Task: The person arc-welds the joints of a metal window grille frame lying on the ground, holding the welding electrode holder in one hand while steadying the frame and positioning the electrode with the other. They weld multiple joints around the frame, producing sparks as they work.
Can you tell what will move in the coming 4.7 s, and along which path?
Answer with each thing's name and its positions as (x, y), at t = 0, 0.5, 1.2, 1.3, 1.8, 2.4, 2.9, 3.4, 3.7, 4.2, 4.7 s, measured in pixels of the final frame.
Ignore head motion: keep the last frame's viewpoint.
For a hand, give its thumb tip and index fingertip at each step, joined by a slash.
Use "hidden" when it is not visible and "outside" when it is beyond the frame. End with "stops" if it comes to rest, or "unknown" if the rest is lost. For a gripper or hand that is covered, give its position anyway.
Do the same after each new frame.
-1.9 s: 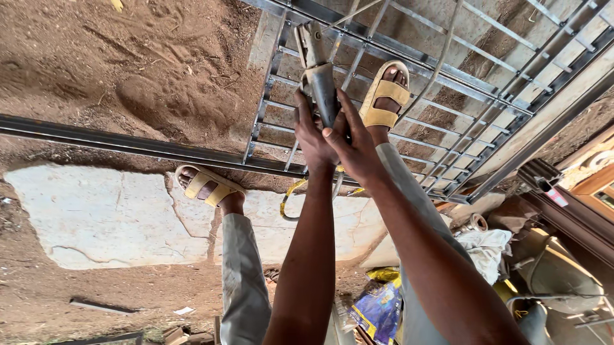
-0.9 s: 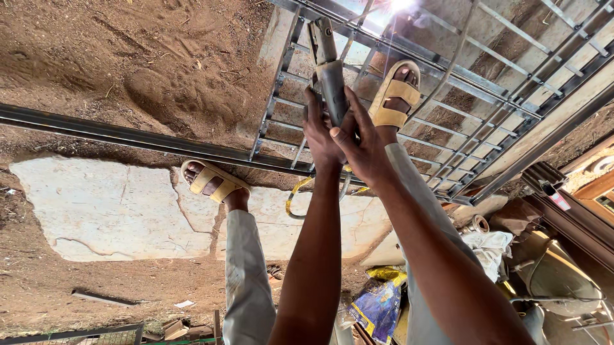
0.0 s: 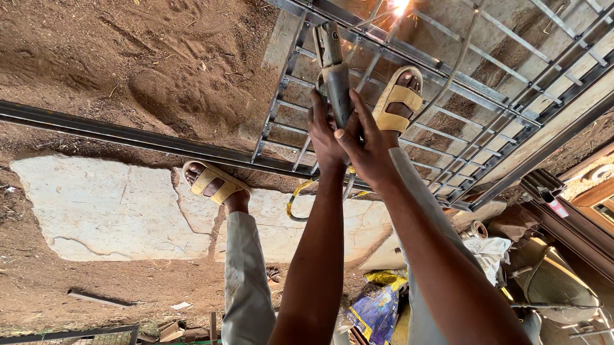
welding electrode holder: (335, 73) (335, 71) (314, 79) (312, 78) (312, 74) (311, 71) (313, 71) (354, 43) (368, 19) (375, 6) (375, 0)
left hand: (358, 113)/(312, 94) (358, 110)/(313, 92) (342, 116)/(294, 99) (342, 116)/(294, 98) (341, 110)/(296, 94) (341, 107)/(295, 92) (342, 106)/(295, 89) (371, 94)/(318, 62) (388, 58)/(326, 32) (393, 44)/(333, 28) (395, 40)/(336, 24)
right hand: (335, 132)/(353, 91) (336, 131)/(355, 89) (321, 141)/(334, 99) (321, 138)/(334, 97) (319, 136)/(332, 93) (318, 133)/(332, 89) (319, 133)/(335, 89) (352, 122)/(386, 78) (387, 103)/(399, 83) (388, 95)/(399, 72) (387, 93)/(401, 71)

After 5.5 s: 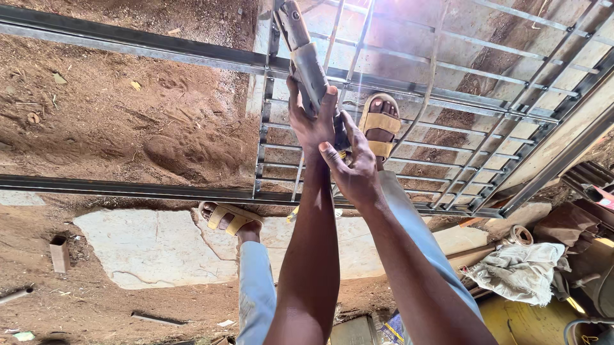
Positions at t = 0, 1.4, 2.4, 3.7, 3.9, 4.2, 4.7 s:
welding electrode holder: (305, 58) (307, 58) (287, 66) (286, 61) stops
left hand: (333, 90)/(291, 79) (334, 86)/(291, 78) (313, 88)/(275, 87) (313, 84)/(274, 81) stops
right hand: (323, 145)/(344, 113) (319, 145)/(346, 110) (306, 154)/(329, 112) (306, 154)/(325, 112) stops

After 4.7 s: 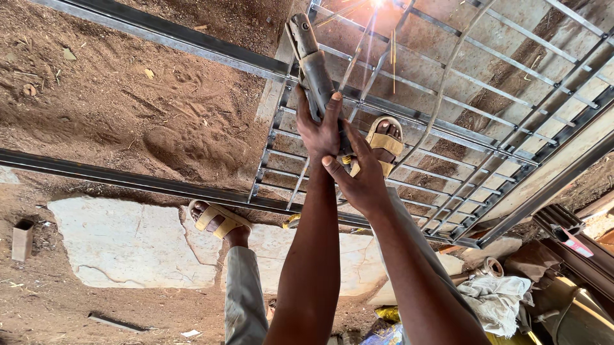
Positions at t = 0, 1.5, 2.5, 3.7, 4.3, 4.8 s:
welding electrode holder: (314, 68) (346, 9) (346, 9) (363, 8) (370, 12) (372, 9)
left hand: (339, 94)/(297, 88) (369, 27)/(320, 24) (370, 27)/(321, 24) (386, 30)/(336, 20) (393, 34)/(341, 28) (395, 31)/(345, 27)
right hand: (324, 159)/(346, 122) (364, 145)/(391, 114) (363, 145)/(389, 115) (366, 141)/(395, 110) (374, 141)/(401, 111) (378, 138)/(403, 108)

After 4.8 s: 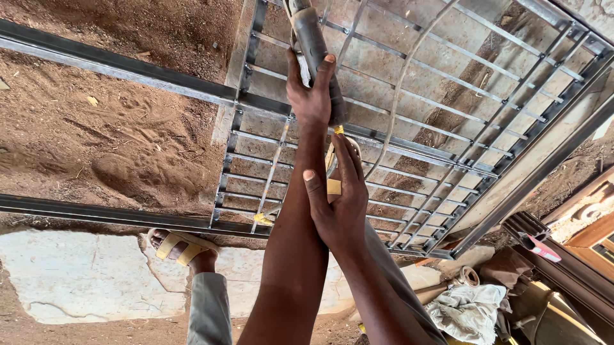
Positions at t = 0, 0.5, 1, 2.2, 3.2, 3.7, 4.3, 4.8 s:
welding electrode holder: (310, 36) (311, 36) (310, 36) (309, 43) (353, 89) (354, 83) stops
left hand: (331, 58)/(288, 53) (331, 58)/(290, 53) (332, 58)/(291, 51) (330, 80)/(279, 47) (327, 117)/(333, 71) (322, 110)/(329, 66) (326, 111)/(334, 64) (328, 114)/(335, 63)
right hand: (308, 171)/(335, 137) (307, 171)/(335, 137) (307, 170)/(335, 136) (311, 172)/(341, 137) (353, 192)/(380, 165) (354, 190)/(377, 163) stops

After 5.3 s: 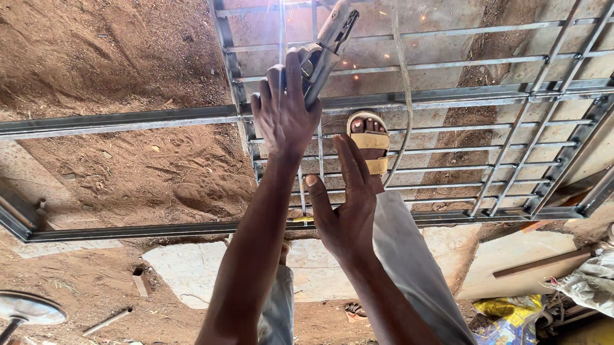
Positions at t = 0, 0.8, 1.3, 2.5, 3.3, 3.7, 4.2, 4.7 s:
welding electrode holder: (326, 53) (328, 51) (354, 57) (353, 51) (355, 49) (357, 47) (358, 46) (364, 60)
left hand: (313, 101)/(285, 50) (310, 91)/(288, 49) (330, 98)/(317, 50) (334, 95)/(316, 44) (337, 96)/(318, 43) (338, 97)/(318, 43) (338, 96)/(318, 43) (344, 97)/(323, 54)
right hand: (310, 177)/(339, 139) (311, 173)/(341, 137) (314, 174)/(344, 137) (316, 172)/(347, 134) (320, 171)/(351, 134) (317, 171)/(348, 133) (316, 173)/(345, 136) (313, 176)/(343, 138)

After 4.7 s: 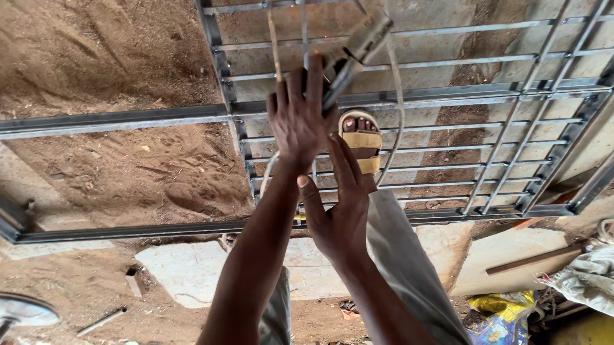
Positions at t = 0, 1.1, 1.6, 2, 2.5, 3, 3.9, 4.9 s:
welding electrode holder: (353, 59) (310, 117) (309, 115) (308, 115) (308, 114) (308, 114) (308, 109) (334, 112)
left hand: (334, 97)/(311, 53) (295, 151)/(281, 116) (292, 148)/(278, 112) (292, 149)/(277, 111) (290, 148)/(276, 110) (295, 149)/(277, 109) (294, 144)/(277, 106) (315, 141)/(305, 106)
right hand: (300, 178)/(331, 140) (300, 196)/(326, 159) (298, 192)/(326, 155) (300, 190)/(325, 154) (301, 189)/(328, 153) (301, 189)/(328, 153) (302, 187)/(327, 152) (308, 186)/(335, 151)

